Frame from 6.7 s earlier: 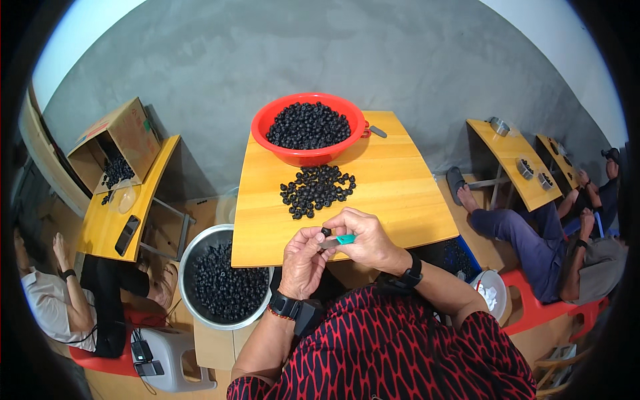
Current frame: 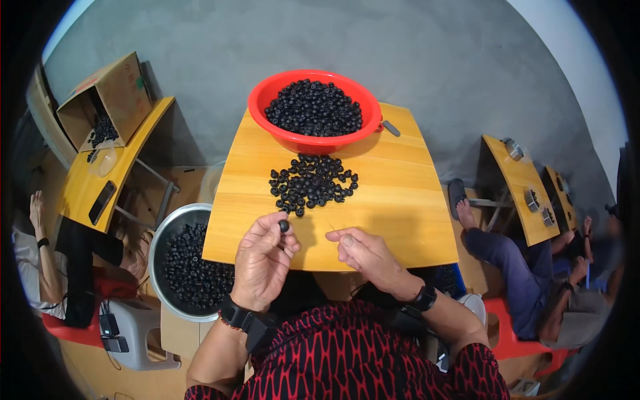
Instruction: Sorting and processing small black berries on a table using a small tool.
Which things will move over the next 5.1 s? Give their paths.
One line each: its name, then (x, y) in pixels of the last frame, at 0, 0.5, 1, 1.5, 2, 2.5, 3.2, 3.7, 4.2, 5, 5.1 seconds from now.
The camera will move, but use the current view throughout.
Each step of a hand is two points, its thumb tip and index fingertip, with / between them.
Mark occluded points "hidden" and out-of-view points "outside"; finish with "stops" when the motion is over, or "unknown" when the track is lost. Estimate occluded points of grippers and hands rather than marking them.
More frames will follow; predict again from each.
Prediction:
small knife with teal handle: (335, 232) (319, 234) (321, 231) (320, 231) (317, 231) (319, 225) (317, 225) (316, 231) (325, 222) stops
small black berry: (284, 226) (285, 225) (298, 216) (299, 220) (297, 222) (296, 222) (296, 225) (298, 226) (299, 224) (294, 218) (294, 218)
left hand: (275, 226)/(283, 216) (278, 226)/(282, 220) (290, 216)/(293, 213) (291, 219)/(293, 216) (287, 221)/(292, 218) (288, 218)/(292, 216) (289, 223)/(288, 222) (291, 224)/(287, 224) (287, 219)/(292, 221) stops
right hand: (338, 245)/(332, 241) (322, 243)/(316, 230) (325, 236)/(321, 222) (325, 237)/(321, 222) (321, 237)/(317, 222) (326, 230)/(323, 216) (302, 235)/(303, 220) (304, 235)/(310, 226) (310, 229)/(309, 216) (322, 226)/(319, 216) (323, 228)/(320, 218)

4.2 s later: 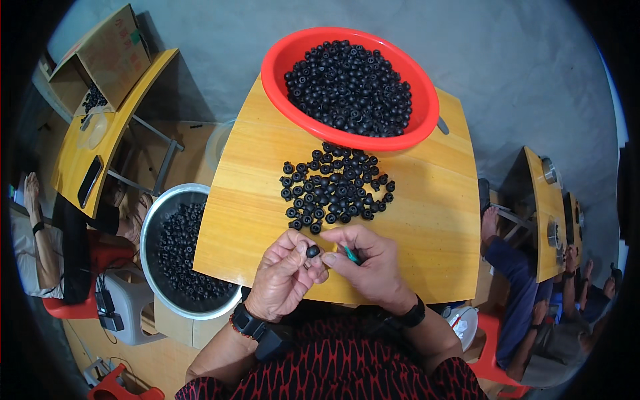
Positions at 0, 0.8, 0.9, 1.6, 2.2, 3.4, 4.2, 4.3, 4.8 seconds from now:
small knife with teal handle: (346, 251) (342, 248) (340, 251) (334, 253) (335, 252) (330, 256) (339, 253) (329, 259) (337, 264)
small black berry: (313, 251) (308, 243) (307, 243) (307, 244) (307, 248) (305, 245) (308, 250) (307, 249) (301, 243)
right hand: (326, 257)/(328, 238) (342, 258)/(341, 243) (342, 259)/(340, 245) (339, 263)/(337, 246) (342, 260)/(337, 243) (336, 265)/(333, 246) (326, 258)/(328, 231) (319, 263)/(317, 240) (326, 263)/(321, 249)

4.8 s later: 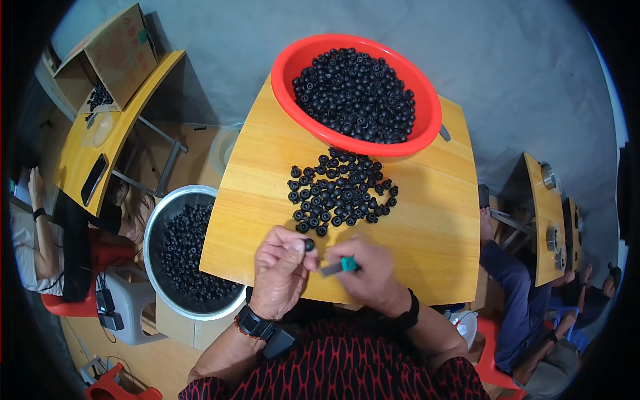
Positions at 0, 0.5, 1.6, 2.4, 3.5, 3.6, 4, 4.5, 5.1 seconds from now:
small knife with teal handle: (342, 265) (327, 240) (369, 252) (345, 255) (346, 259) stops
small black berry: (308, 244) (171, 224) hidden hidden hidden hidden hidden hidden hidden
small black berry: (321, 230) (321, 231) (334, 248) (323, 245) (324, 248) stops
left hand: (300, 244)/(302, 244) (174, 228)/(167, 219) (321, 249)/(324, 247) (312, 245)/(315, 240) stops
right hand: (332, 265)/(327, 251) (330, 241)/(326, 226) (353, 263)/(350, 244) (348, 263)/(347, 245) (349, 266)/(345, 249) (350, 266)/(345, 248) (350, 265)/(345, 248) (354, 263)/(350, 247) (351, 266)/(346, 250)

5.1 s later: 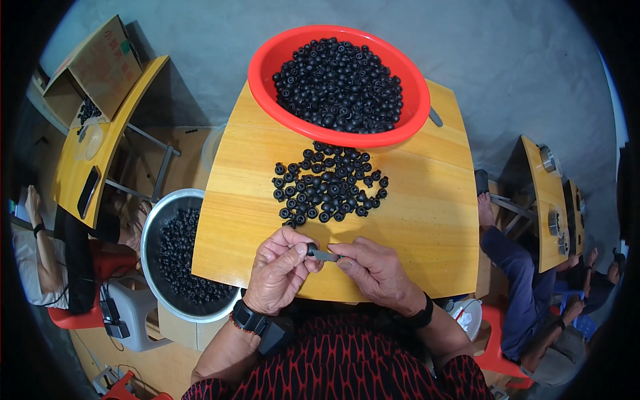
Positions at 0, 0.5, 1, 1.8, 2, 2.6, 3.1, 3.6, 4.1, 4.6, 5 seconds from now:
small knife with teal handle: (335, 258) (340, 243) (339, 247) (345, 241) (343, 234) (346, 247) (345, 250) (336, 273) (360, 224) (330, 225) (350, 223)
small black berry: (311, 249) (312, 252) (315, 248) (316, 245) (316, 246) (317, 245) (318, 247) (317, 248) (311, 247) (209, 217) hidden
left hand: (300, 245)/(303, 243) (300, 249)/(303, 246) (302, 246)/(308, 243) (308, 248)/(305, 241) (310, 251)/(304, 243) (309, 251)/(301, 244) (307, 247)/(309, 238) (309, 251)/(309, 242) (309, 253)/(299, 239) (209, 222)/(200, 219) (165, 241)/(159, 238)
right hand: (341, 263)/(335, 247) (347, 253)/(341, 236) (323, 257)/(323, 242) (324, 248)/(327, 243) (323, 242)/(323, 243) (323, 255)/(326, 244) (325, 258)/(326, 242) (333, 267)/(326, 252) (344, 227)/(346, 217) (334, 227)/(326, 214) (330, 228)/(327, 217)

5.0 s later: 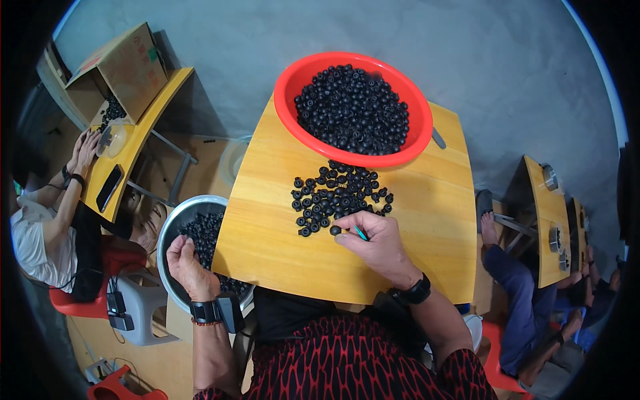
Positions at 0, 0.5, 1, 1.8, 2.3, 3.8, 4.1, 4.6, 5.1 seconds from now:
small knife with teal handle: (358, 232) (363, 236) (362, 244) (354, 245) (353, 247) (363, 244) (371, 238) (359, 236) (356, 245)
small black berry: (335, 230) (336, 235) (330, 237) (332, 229) (332, 231) (345, 231) (349, 233) (337, 229) (336, 230)
left hand: (186, 239)/(180, 236) (313, 247)/(312, 233) (320, 238)/(322, 235) (321, 229)/(321, 230) (322, 230)/(320, 230) (334, 234)/(328, 230) (331, 234)/(330, 232) (327, 234)/(329, 227) (325, 236)/(321, 229)
right hand: (340, 236)/(338, 226) (336, 246)/(333, 232) (352, 253)/(350, 236) (357, 252)/(356, 237) (357, 253)/(353, 238) (345, 248)/(351, 231) (349, 246)/(352, 232) (361, 245)/(359, 228) (359, 253)/(357, 236)

